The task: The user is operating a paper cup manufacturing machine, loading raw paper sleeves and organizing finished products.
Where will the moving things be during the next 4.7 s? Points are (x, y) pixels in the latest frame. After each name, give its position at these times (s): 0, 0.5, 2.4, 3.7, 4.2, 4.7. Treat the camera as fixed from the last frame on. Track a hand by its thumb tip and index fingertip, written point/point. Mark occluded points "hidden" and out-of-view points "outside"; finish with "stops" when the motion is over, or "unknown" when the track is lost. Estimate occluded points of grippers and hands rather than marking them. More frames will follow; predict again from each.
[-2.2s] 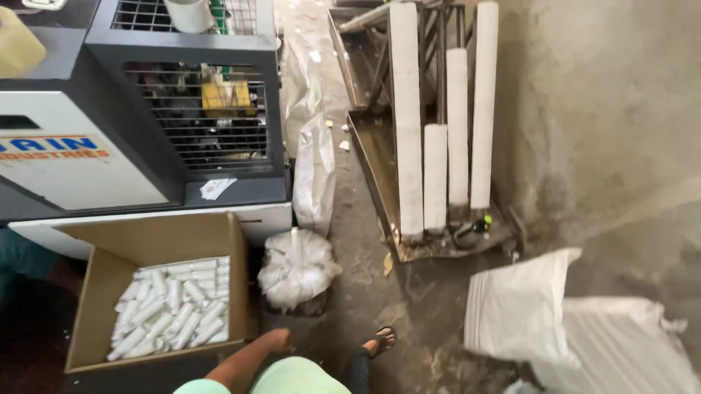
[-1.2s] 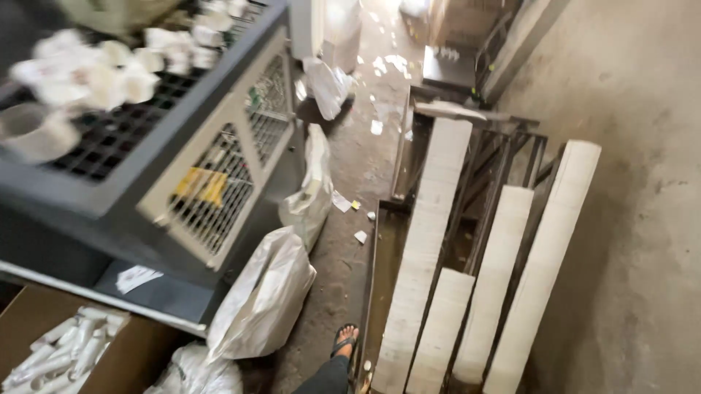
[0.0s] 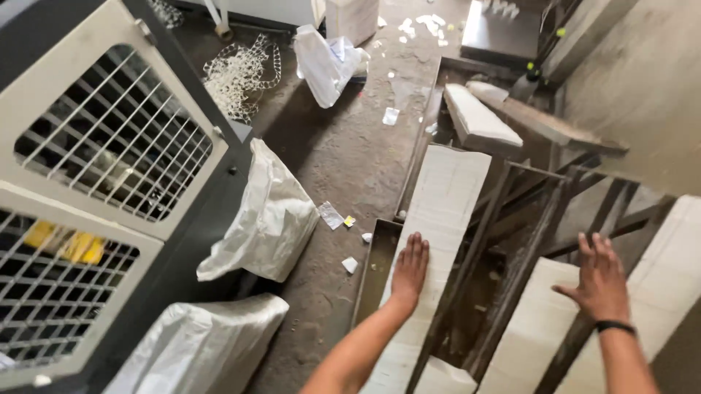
left hand: (419, 263)/(423, 238) (423, 269)/(424, 242) (323, 369)/(327, 333) outside outside unknown
right hand: (550, 287)/(586, 239) (554, 307)/(558, 264) unknown

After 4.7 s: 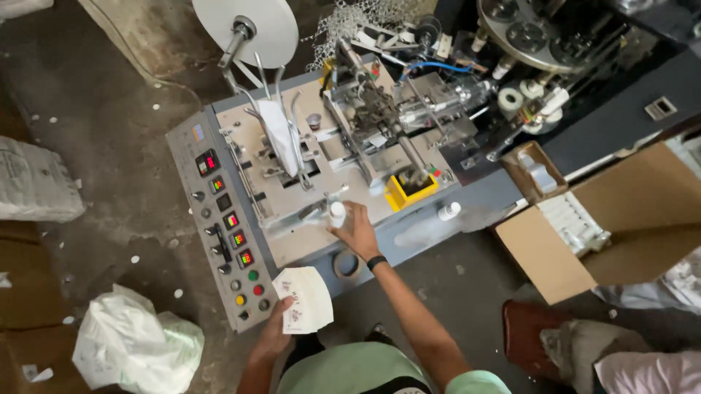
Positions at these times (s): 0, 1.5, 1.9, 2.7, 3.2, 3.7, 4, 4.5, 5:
stack of printed paper cup blanks: (303, 299) (363, 217) (372, 202) (376, 202) (378, 189) stops
thin bunch of printed paper cup blanks: hidden hidden hidden hidden hidden (344, 199) (342, 204) (350, 212) (340, 218)
short stack of white paper cups: (337, 214) (359, 164) stops
left hand: (290, 299)/(304, 293) (363, 211)/(360, 198) (344, 224)/(340, 220) (376, 202)/(380, 212) (362, 204)/(360, 201) (318, 182)/(334, 183) (330, 192)/(333, 187) (325, 195)/(339, 201) (332, 200)/(333, 205)
right hand: (334, 229)/(349, 204) (371, 225)/(382, 192) (369, 214)/(388, 181) (386, 202)/(388, 188) (384, 201)/(386, 184) (346, 225)/(342, 195) (349, 227)/(346, 201) (368, 207)/(373, 195) (346, 232)/(346, 211)

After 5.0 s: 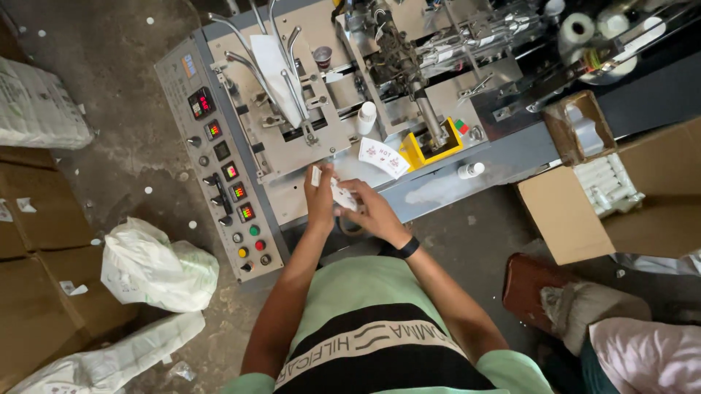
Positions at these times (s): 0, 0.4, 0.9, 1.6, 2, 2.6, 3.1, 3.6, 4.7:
thin bunch of printed paper cup blanks: (336, 190) (338, 181) (336, 186) (326, 183) (338, 190) (338, 172) (303, 166) (283, 145) (325, 183)
left hand: (329, 167)/(330, 171) (345, 179)/(327, 151) (337, 174)/(331, 151) (326, 169)/(314, 154) (340, 177)/(327, 159) (327, 171)/(334, 151) (250, 146)/(291, 152) (223, 114)/(271, 143) (287, 170)/(308, 198)
right hand: (341, 209)/(343, 185) (344, 207)/(342, 181) (349, 219)/(339, 181) (377, 178)/(379, 158) (379, 170)/(381, 154) (350, 200)/(347, 177) (317, 200)/(298, 166) (313, 168)/(308, 163) (315, 235)/(320, 222)

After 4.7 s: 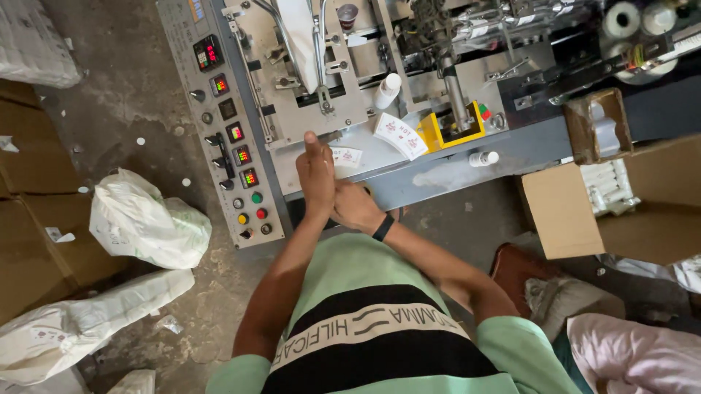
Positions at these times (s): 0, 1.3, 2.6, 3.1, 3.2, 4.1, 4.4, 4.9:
thin bunch of printed paper cup blanks: (344, 158) (346, 138) (341, 160) (322, 122) (316, 124) (352, 157) (329, 140) (334, 156)
left hand: (305, 138)/(324, 171) (316, 106)/(338, 114) (356, 156)/(351, 134) (276, 82)/(311, 119) (267, 84)/(306, 117) (360, 149)/(358, 124) (292, 95)/(319, 118) (331, 165)/(329, 149)
right hand: (323, 210)/(329, 196) (355, 176)/(350, 139) (391, 157)/(394, 131) (344, 154)/(346, 149) (340, 155)/(340, 147) (384, 161)/(391, 130) (339, 176)/(334, 147) (354, 163)/(344, 143)

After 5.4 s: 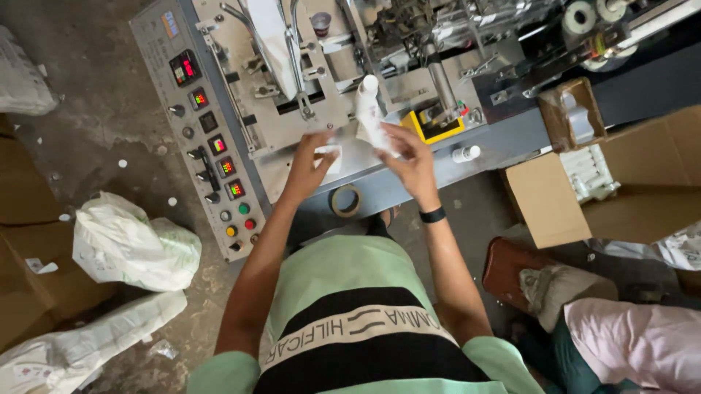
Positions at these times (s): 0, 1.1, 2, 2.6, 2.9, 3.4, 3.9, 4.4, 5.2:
thin bunch of printed paper cup blanks: (328, 159) (325, 160) (294, 118) (327, 157) (325, 149) (299, 134) (325, 158) (312, 141) (325, 159)
left hand: (333, 153)/(331, 134) (316, 172)/(314, 159) (246, 86)/(289, 114) (319, 172)/(318, 153) (308, 122)/(319, 122) (260, 102)/(294, 124) (316, 173)/(314, 154) (274, 101)/(298, 118) (314, 172)/(314, 156)
right hand: (375, 157)/(379, 130) (388, 150)/(391, 133) (321, 153)/(323, 149) (389, 148)/(390, 129) (335, 180)/(332, 146) (321, 158)/(326, 152) (387, 151)/(389, 133) (319, 179)/(313, 144) (382, 152)/(382, 133)

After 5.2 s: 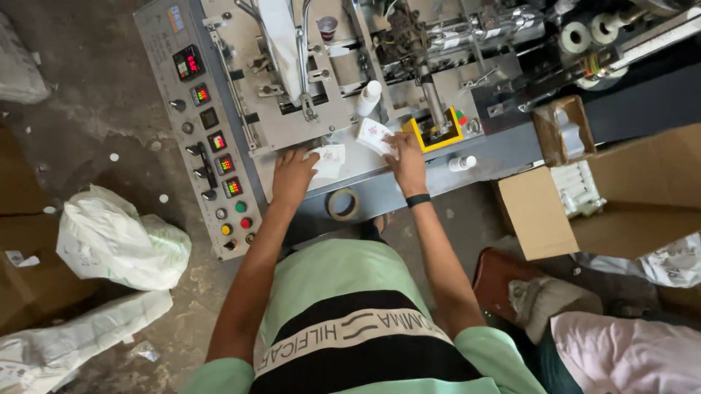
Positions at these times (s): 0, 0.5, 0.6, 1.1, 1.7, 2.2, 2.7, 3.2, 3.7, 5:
thin bunch of printed paper cup blanks: (328, 161) (316, 145) (312, 138) (322, 161) (335, 148) (305, 123) (323, 164) (333, 160) (311, 122) (310, 115)
left hand: (316, 174)/(317, 158) (285, 112)/(308, 128) (270, 100)/(301, 126) (319, 163)/(312, 148) (325, 132)/(328, 124) (266, 86)/(300, 115) (314, 173)/(313, 155) (336, 149)/(328, 134) (274, 87)/(301, 116) (271, 80)/(306, 118)
right hand: (384, 157)/(385, 138) (328, 184)/(320, 145) (326, 177)/(318, 148) (345, 166)/(336, 146) (344, 176)/(348, 144) (327, 152)/(331, 145) (333, 171)/(332, 153) (374, 154)/(378, 129) (332, 158)/(332, 150) (330, 156)/(330, 146)

